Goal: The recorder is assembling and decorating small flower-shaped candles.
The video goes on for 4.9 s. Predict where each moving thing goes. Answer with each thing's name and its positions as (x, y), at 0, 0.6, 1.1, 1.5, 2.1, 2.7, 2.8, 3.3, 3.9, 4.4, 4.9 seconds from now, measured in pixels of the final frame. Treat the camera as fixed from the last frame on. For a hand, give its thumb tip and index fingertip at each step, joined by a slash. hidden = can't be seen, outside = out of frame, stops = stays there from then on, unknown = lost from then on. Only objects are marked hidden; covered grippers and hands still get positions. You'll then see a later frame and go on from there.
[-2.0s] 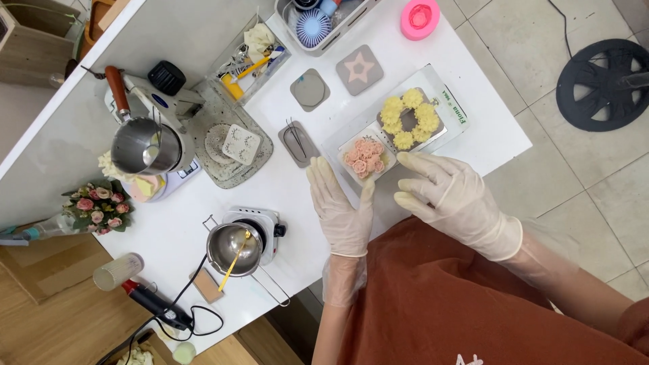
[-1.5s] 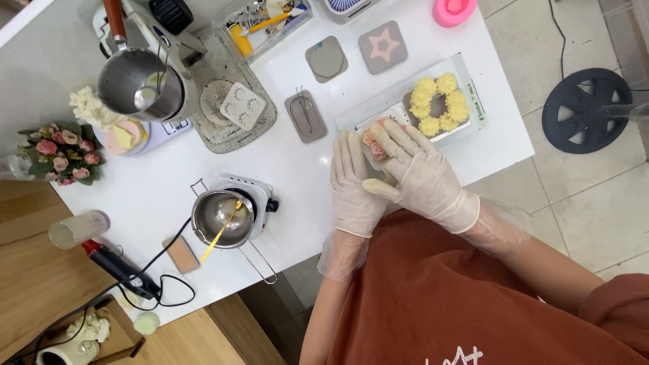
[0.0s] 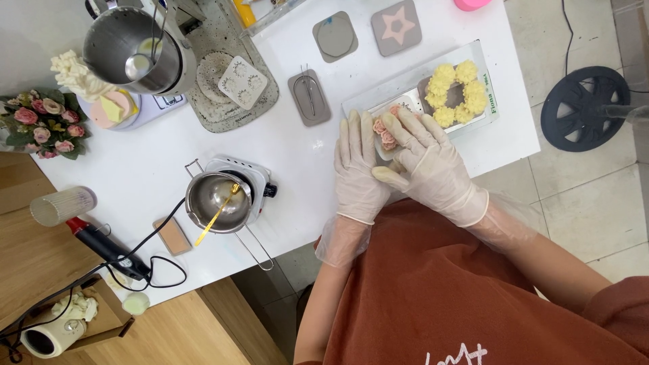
pink wax rose cluster: (387, 129) (394, 131) (394, 131) (393, 128) (378, 137) (352, 146) (350, 144) (319, 110) (335, 40) (337, 30) (337, 32)
left hand: (399, 161)/(363, 115) (405, 161)/(361, 114) (404, 159)/(358, 106) (406, 159)/(353, 114) (375, 156)/(353, 125) (316, 148)/(339, 128) (315, 148)/(339, 128) (290, 108)/(309, 91) (314, 16)/(327, 23) (320, 9)/(318, 17) (320, 17)/(315, 23)
right hand: (378, 175)/(395, 148) (409, 162)/(435, 159) (408, 166)/(443, 163) (400, 157)/(433, 147) (389, 171)/(414, 164) (364, 186)/(385, 175) (364, 184)/(383, 172) (403, 174)/(428, 169) (464, 128)/(482, 124) (470, 118)/(481, 101) (473, 119)/(484, 103)

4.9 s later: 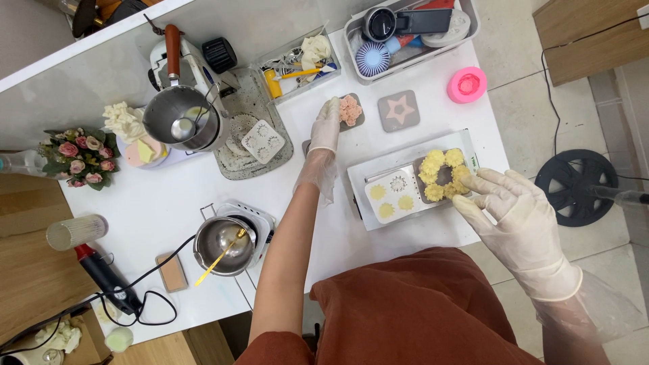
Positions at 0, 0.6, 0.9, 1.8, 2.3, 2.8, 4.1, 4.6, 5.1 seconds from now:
steel melting pot with wire handle and gold spoon: (224, 245) (224, 245) (224, 245) (224, 245) (224, 245) (224, 245) (224, 245) (224, 245) (238, 230)
left hand: (335, 100)/(330, 102) (339, 153)/(325, 137) (335, 211)/(326, 192) (319, 251)/(310, 226) (328, 257)/(318, 232) (316, 263)/(307, 238) (309, 266)/(302, 243) (213, 310)/(194, 300) (244, 283)/(265, 267)
right hand: (458, 204)/(466, 192) (420, 231)/(442, 234) (361, 240)/(388, 231) (361, 236)/(386, 231) (372, 240)/(398, 246) (355, 249)/(378, 247) (351, 236)/(369, 203) (292, 234)/(286, 207) (202, 41)/(180, 19)

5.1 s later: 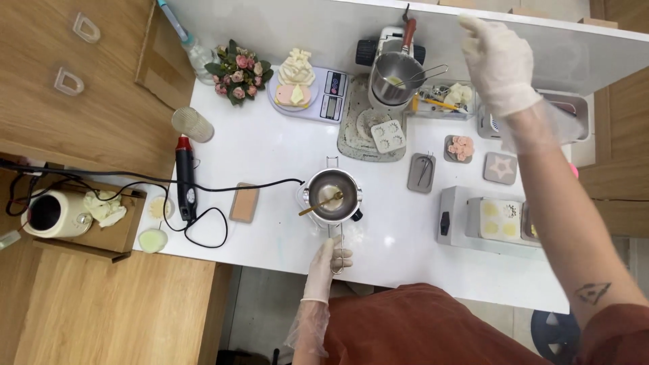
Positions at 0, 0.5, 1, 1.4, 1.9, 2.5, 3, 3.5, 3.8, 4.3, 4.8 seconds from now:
steel melting pot with wire handle and gold spoon: (332, 196) (331, 198) (334, 198) (337, 193) (320, 181) (268, 168) (288, 164) (335, 105) (394, 60) (415, 56) (397, 63)
small steel saucepan with wooden handle: (396, 78) (393, 77) (393, 77) (396, 74) (404, 61) (336, 183) (331, 182) (330, 181) (322, 185) (331, 185) (331, 186)
left hand: (329, 239)/(344, 238) (326, 238)/(341, 244) (322, 232)/(338, 249) (325, 227)/(341, 246) (311, 222)/(328, 238) (273, 218)/(296, 231) (290, 215)/(312, 229) (331, 161)/(352, 184) (390, 114)/(410, 130) (486, 81)/(500, 81) (481, 21)/(487, 15)
right hand: (472, 36)/(471, 16) (421, 32)/(389, 31) (425, 69)/(413, 48) (430, 80)/(428, 69) (434, 99)/(445, 99) (355, 211)/(364, 208) (343, 222)/(353, 214) (344, 230)/(347, 232) (349, 239)/(349, 241) (370, 244)/(364, 235) (383, 212)/(378, 203)

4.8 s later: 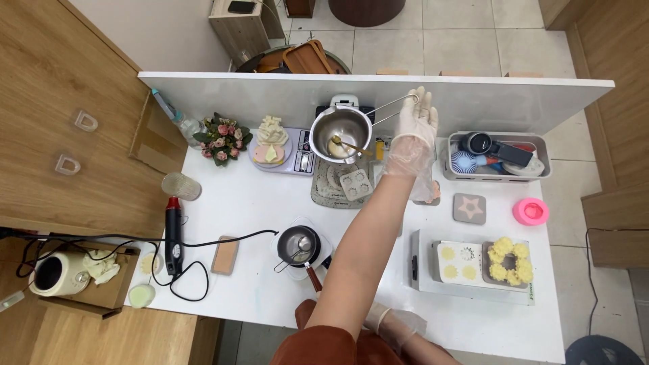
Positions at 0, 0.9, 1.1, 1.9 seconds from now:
steel melting pot with wire handle and gold spoon: (341, 135) (326, 135) stops
left hand: (408, 95)/(414, 90) (426, 76)/(459, 77) (455, 167)/(492, 176) (424, 276)/(458, 285)
right hand: (347, 270)/(346, 260) (314, 279)/(316, 281) (314, 282)/(316, 285) (307, 292)/(310, 305)

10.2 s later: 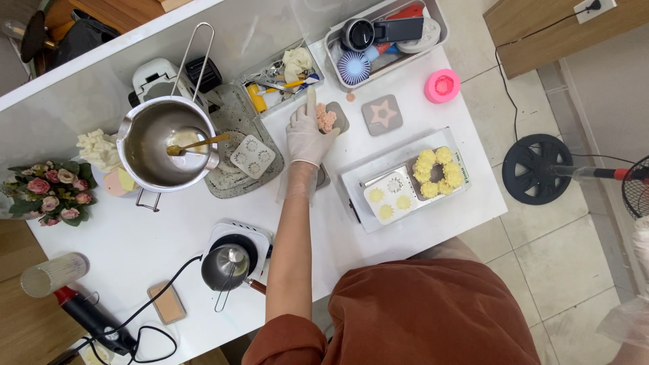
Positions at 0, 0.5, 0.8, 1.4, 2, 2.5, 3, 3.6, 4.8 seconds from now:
pink wax rose cluster: (324, 119) (366, 192) (385, 216) stops
single small pink wax rose: (350, 96) (350, 96) (350, 96) (350, 96) (350, 96) hidden hidden (348, 115) (321, 268)
left hand: (338, 133)/(309, 88) (384, 211)/(349, 154) (402, 233)/(370, 186) (404, 245)/(348, 220) (377, 261)/(321, 251) (361, 257)/(307, 245) (355, 256)/(304, 241) (343, 252)/(298, 240) (278, 302)/(310, 257)

